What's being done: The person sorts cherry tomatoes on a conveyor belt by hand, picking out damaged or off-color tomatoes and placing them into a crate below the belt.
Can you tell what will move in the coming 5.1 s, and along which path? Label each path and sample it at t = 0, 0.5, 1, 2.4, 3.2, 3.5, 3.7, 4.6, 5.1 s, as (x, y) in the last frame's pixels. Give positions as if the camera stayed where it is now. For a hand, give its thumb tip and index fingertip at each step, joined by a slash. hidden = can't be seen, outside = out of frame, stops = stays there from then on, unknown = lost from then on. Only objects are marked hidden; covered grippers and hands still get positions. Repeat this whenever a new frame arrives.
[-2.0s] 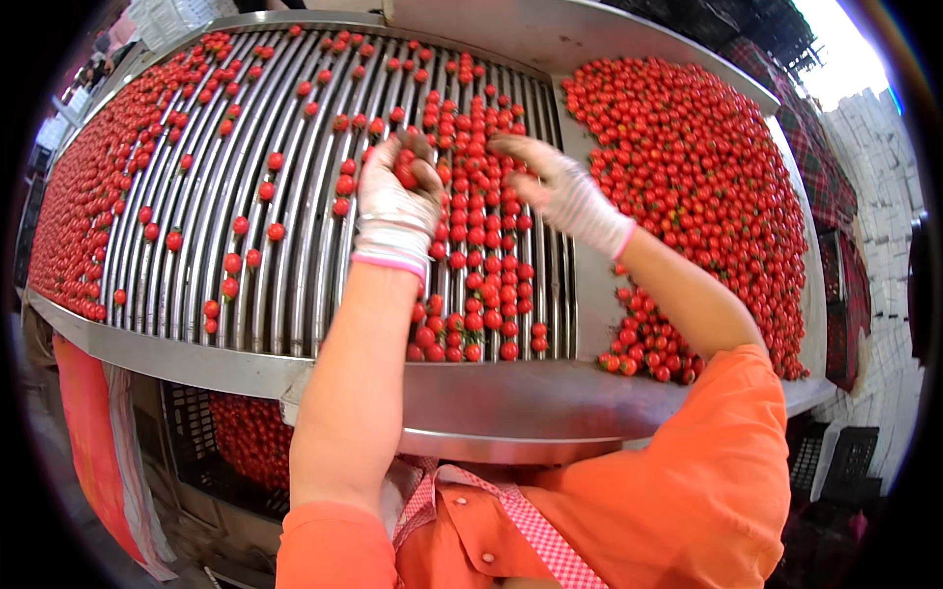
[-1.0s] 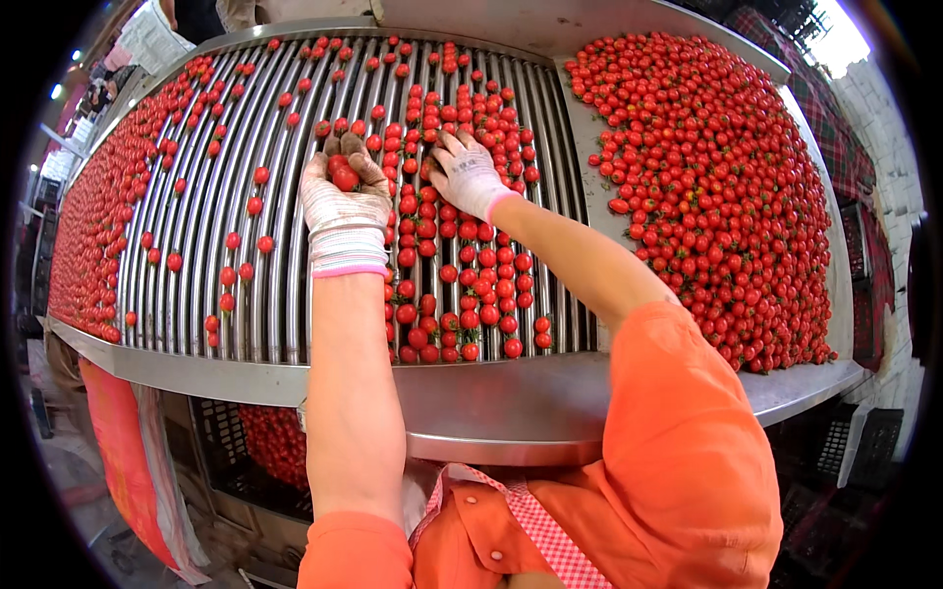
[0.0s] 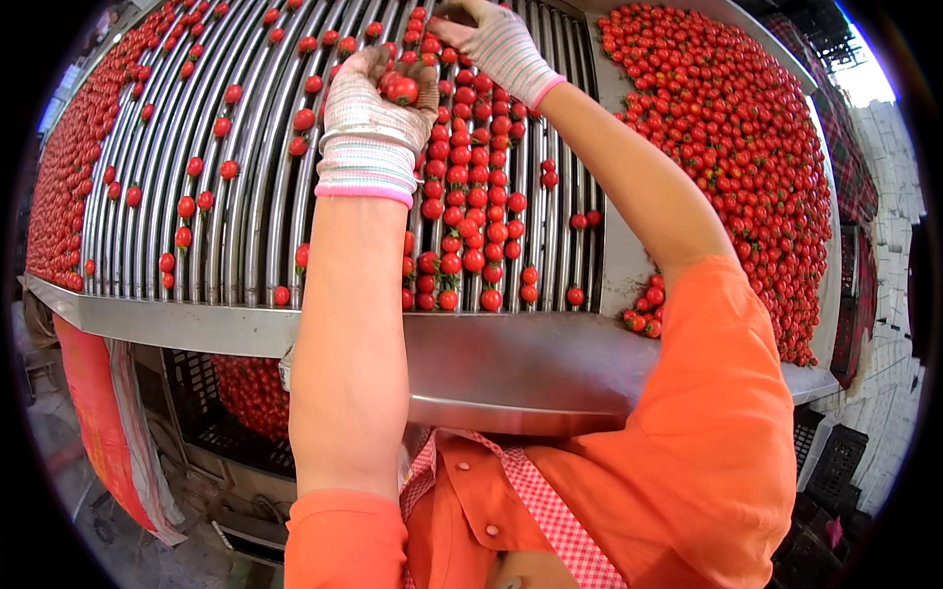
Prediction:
handful of red cherry tomatoes: (399, 88) (365, 58) (386, 59) hidden hidden hidden hidden hidden hidden
left hand: (371, 45)/(388, 48) (341, 29)/(363, 15) (353, 31)/(376, 16) (604, 79)/(611, 94) (556, 47)/(568, 57) (563, 65)/(577, 73) (564, 58)/(585, 71) (559, 51)/(569, 58) (632, 76)/(639, 85)
right hand: (434, 29)/(443, 16) (463, 250)/(436, 222) (530, 257)/(514, 236) (411, 162)/(389, 129) (336, 139)/(321, 123) (378, 170)/(354, 135) (465, 109)/(454, 79) (519, 73)/(520, 49) (728, 334)/(726, 316)

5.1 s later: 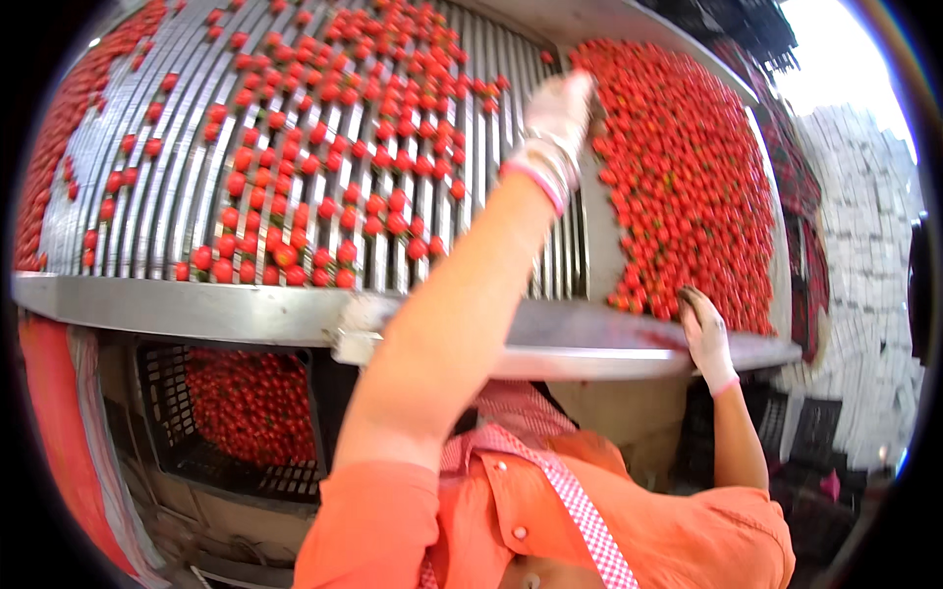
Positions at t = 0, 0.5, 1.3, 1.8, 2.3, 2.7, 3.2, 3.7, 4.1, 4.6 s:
handful of red cherry tomatoes: hidden hidden hidden (514, 133) (507, 137) (516, 138) (369, 162) (220, 412) hidden hidden
left hand: (591, 74)/(595, 83) (578, 72)/(587, 85) (551, 86)/(557, 100) (536, 95)/(537, 110) (526, 106)/(525, 112) (537, 106)/(537, 115) (363, 111)/(392, 102) (202, 399)/(211, 389) (228, 295)/(189, 280) (552, 190)/(541, 174)
right hand: (689, 308)/(684, 293) (706, 299)/(702, 290) (709, 293)/(706, 284) (702, 289)/(699, 284) (697, 290)/(694, 285) (693, 289)/(690, 287) (686, 283)/(683, 275) (680, 287)/(680, 278) (675, 291)/(675, 282) (646, 291)/(644, 260)

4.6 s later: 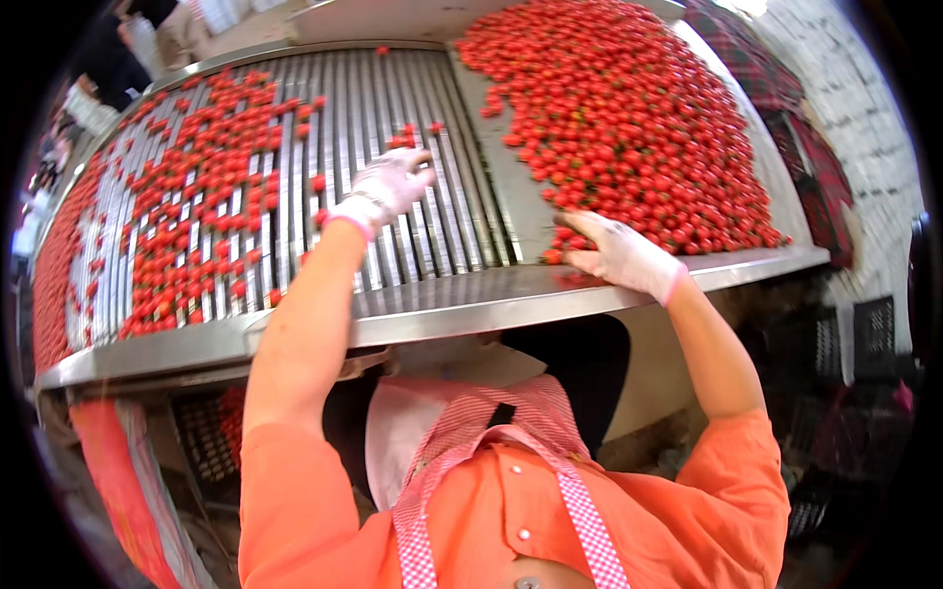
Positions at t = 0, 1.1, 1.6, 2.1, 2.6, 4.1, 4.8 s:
handful of red cherry tomatoes: hidden (412, 147) (420, 145) (423, 146) (407, 149) (432, 108) hidden
left hand: (423, 176)/(418, 163) (416, 114)/(433, 130) (425, 116)/(437, 121) (425, 119)/(434, 122) (413, 122)/(423, 120) (427, 78)/(434, 75) (441, 81)/(446, 77)
right hand: (574, 251)/(570, 214) (444, 127)/(439, 116) (647, 194)/(662, 154) (493, 163)/(503, 142) (575, 140)/(567, 134) (491, 177)/(474, 157) (502, 158)/(497, 144)

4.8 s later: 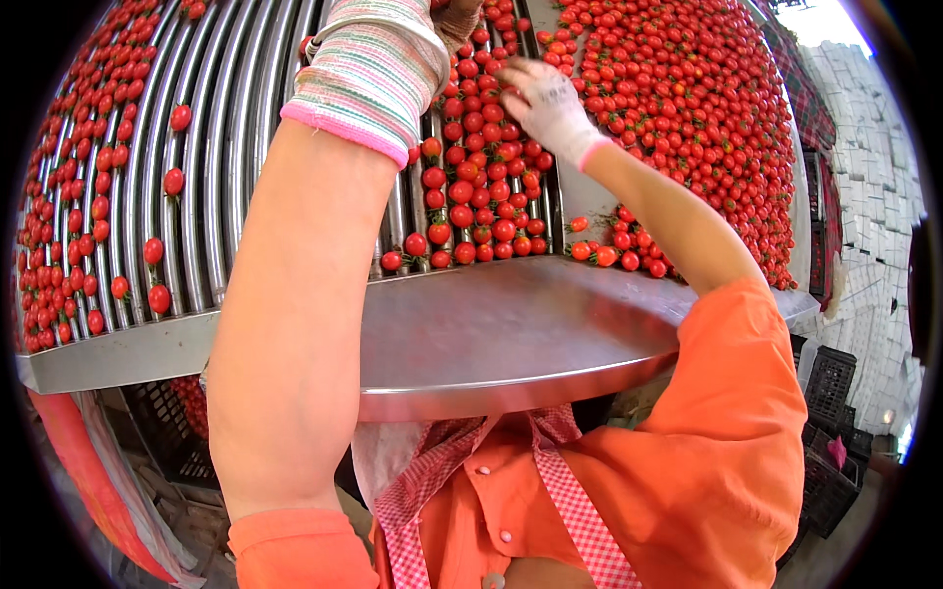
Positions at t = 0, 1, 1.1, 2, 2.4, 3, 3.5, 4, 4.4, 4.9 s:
handful of red cherry tomatoes: hidden outside outside outside (406, 18) hidden hidden (558, 80) (457, 19) (452, 19)
left hand: outside outside outside outside outside (633, 82)/(619, 87) (632, 83)/(621, 86) (587, 20)/(582, 35) outside outside
right hand: (505, 98)/(500, 76) (469, 252)/(457, 252) (469, 253)/(458, 252) (488, 12)/outside (485, 135)/(463, 100) (403, 88)/(387, 52) (495, 31)/(507, 8) (522, 201)/(496, 173) (661, 203)/(657, 160) (668, 234)/(677, 179)

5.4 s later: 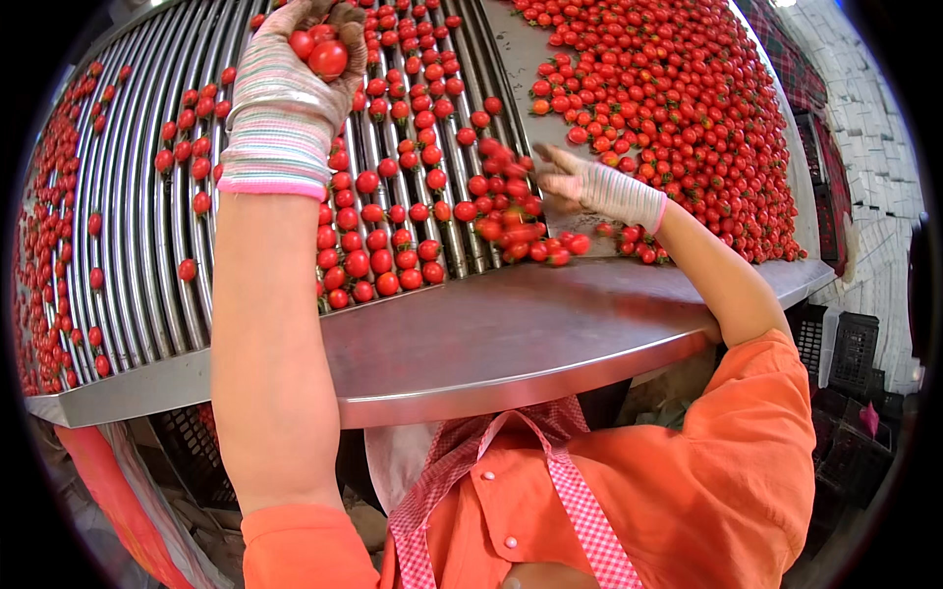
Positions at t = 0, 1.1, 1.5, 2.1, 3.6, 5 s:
handful of red cherry tomatoes: (320, 50) (384, 54) (395, 55) (407, 54) hidden (468, 56)
left hand: (295, 9)/(317, 7) (372, 3)/(385, 9) (384, 4)/(398, 9) (397, 5)/(409, 10) (568, 58)/(571, 74) (452, 10)/(468, 21)
right hand: (545, 190)/(544, 147) (534, 204)/(496, 177) (493, 121)/(484, 105) (514, 221)/(485, 187) (425, 111)/(410, 80) (554, 99)/(563, 77)

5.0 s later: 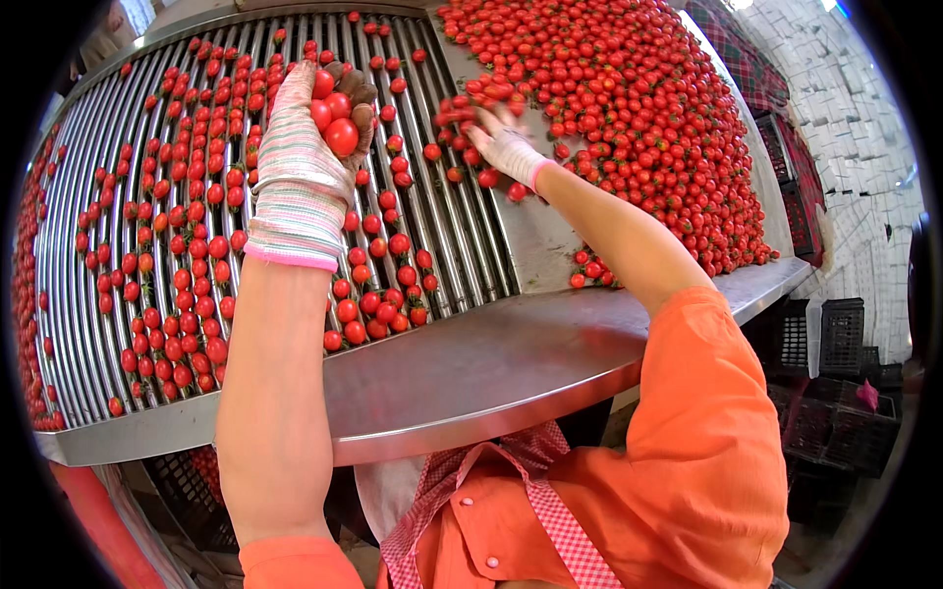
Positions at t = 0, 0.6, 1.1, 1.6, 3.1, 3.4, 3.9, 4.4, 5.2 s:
handful of red cherry tomatoes: (333, 115) (337, 117) (366, 103) (364, 87) (346, 100) (320, 103) (347, 104) (416, 108) (423, 103)
left hand: (307, 66)/(332, 73) (320, 65)/(338, 76) (336, 61)/(371, 65) (323, 55)/(370, 34) (297, 81)/(335, 64) (275, 94)/(316, 72) (301, 88)/(334, 75) (383, 81)/(413, 83) (372, 65)/(407, 66)
right hand: (472, 137)/(482, 111) (389, 188)/(386, 172) (410, 58)/(401, 33) (440, 152)/(441, 115) (468, 196)/(455, 169) (482, 234)/(466, 218) (423, 188)/(405, 170) (483, 114)/(472, 95) (443, 228)/(421, 223)

